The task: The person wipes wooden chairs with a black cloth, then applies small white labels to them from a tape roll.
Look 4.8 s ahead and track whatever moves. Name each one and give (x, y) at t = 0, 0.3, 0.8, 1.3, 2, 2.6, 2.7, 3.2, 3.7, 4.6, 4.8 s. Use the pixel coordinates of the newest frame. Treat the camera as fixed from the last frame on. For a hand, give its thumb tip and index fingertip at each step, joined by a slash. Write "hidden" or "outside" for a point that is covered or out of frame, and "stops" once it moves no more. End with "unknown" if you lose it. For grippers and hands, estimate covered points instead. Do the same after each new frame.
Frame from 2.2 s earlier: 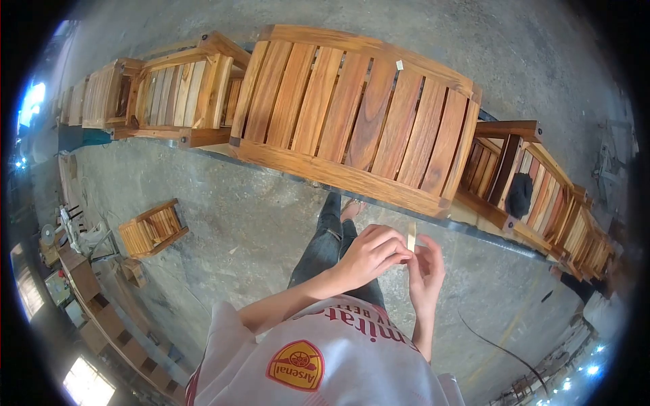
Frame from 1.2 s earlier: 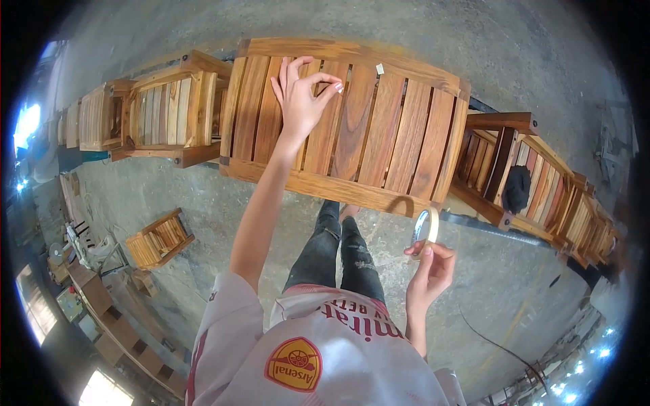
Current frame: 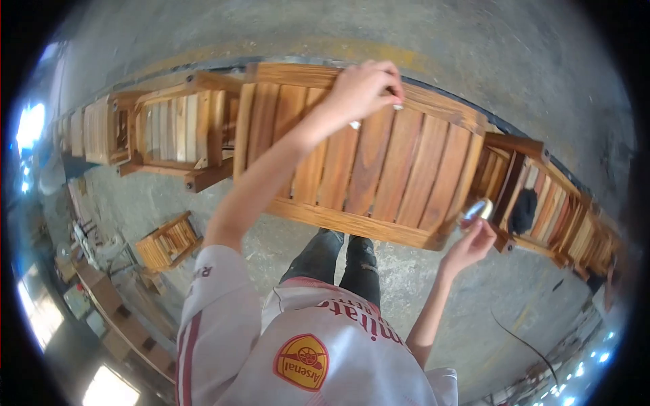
masking tape roll: (475, 212) (473, 199) (473, 192) (471, 199) (388, 283) (348, 284) (348, 284) (356, 275) (371, 262) (351, 265) (348, 272)
small white tape label: (398, 106) (388, 150) (284, 122) hidden hidden hidden hidden hidden hidden hidden hidden
left hand: (398, 101)/(394, 98) (386, 151)/(377, 143) (284, 116)/(263, 91) (314, 71)/(293, 42) (388, 281)/(393, 251) (348, 290)/(347, 287) (346, 289)/(345, 287) (350, 277)/(349, 276) (355, 256)/(354, 255) (291, 169)/(280, 172) (304, 192)/(301, 189)
right hand: (481, 223)/(479, 222) (477, 206)/(476, 206) (472, 198)/(474, 199) (476, 203)/(477, 202) (393, 285)/(393, 280) (350, 292)/(350, 282) (349, 291)/(350, 281) (353, 280)/(354, 279) (368, 269)/(368, 268) (351, 273)/(351, 267) (348, 277)/(354, 264)

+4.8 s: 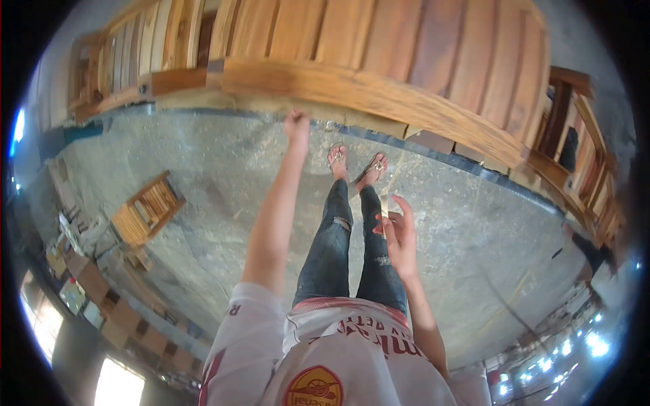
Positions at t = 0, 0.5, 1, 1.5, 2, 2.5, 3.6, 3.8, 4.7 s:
masking tape roll: (385, 211) (391, 230) (431, 233) (453, 216) (445, 225) outside outside outside outside
slatted wooden stool with curved seat: (386, 51) (386, 51) (386, 51) (386, 51) (386, 51) (386, 51) (386, 51) (386, 51) (401, 35)
left hand: (309, 111)/(304, 109) (384, 229)/(386, 222) (433, 232)/(429, 228) (456, 217)/(451, 212) (299, 115)/(288, 114) (282, 101)/(277, 103) (284, 91)/(275, 89) (284, 92)/(275, 91) (270, 98)/(264, 104)
right hand: (386, 218)/(393, 198) (388, 237)/(395, 221) (432, 234)/(430, 231) (455, 219)/(453, 219) (455, 233)/(452, 235) outside outside outside outside

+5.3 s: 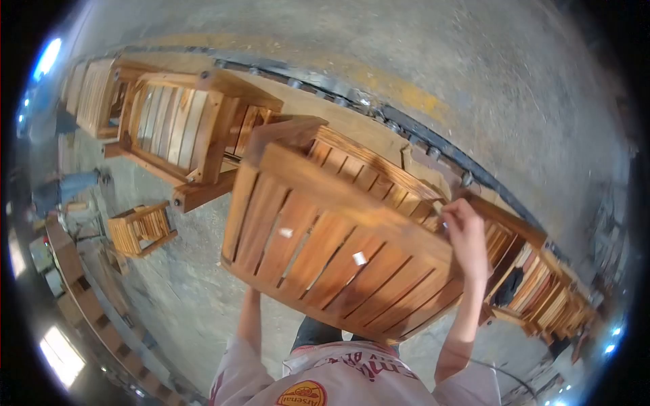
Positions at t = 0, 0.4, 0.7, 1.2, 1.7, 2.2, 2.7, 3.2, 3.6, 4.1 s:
masking tape roll: (441, 211) (437, 241) (441, 255) (508, 292) (513, 324) (510, 388) (459, 405) (456, 389) (513, 347) (474, 280)
slatted wooden stool with curved seat: (340, 244) (337, 256) (360, 267) (367, 267) (376, 230) (390, 228) stops
left hand: (264, 256)/(262, 249) (218, 262)/(219, 254) (197, 255)/(202, 249) (440, 305)/(428, 279) (494, 219)/(455, 202) (472, 385)/(487, 368) (441, 400)/(454, 392) (444, 401)/(442, 395) (522, 316)/(519, 317) (451, 178)/(450, 176)
right hand: (447, 215)/(447, 213) (434, 256)/(436, 253) (428, 272)/(433, 263) (501, 315)/(510, 308) (510, 333)/(517, 326) (493, 397)/(514, 386) outside (438, 397)/(444, 390) (495, 363)/(495, 363) (455, 288)/(474, 286)

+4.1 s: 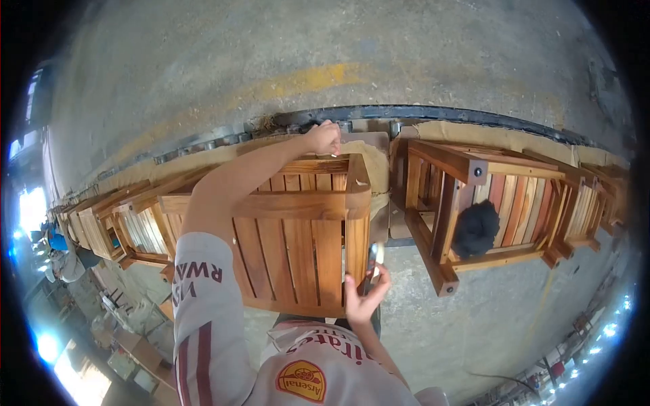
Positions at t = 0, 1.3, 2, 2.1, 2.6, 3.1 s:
masking tape roll: (375, 259) (393, 271) (406, 316) (403, 325) (427, 341) (477, 313)
left hand: (337, 154)/(337, 152) (337, 174)/(340, 151) (386, 331)/(385, 322) (396, 335)/(393, 326) (421, 342)/(419, 336) (478, 318)/(477, 314)
right hand: (347, 276)/(377, 266) (389, 283)/(396, 276) (406, 322)/(403, 316) (404, 329)/(401, 323) (427, 345)/(424, 342) (479, 314)/(478, 310)

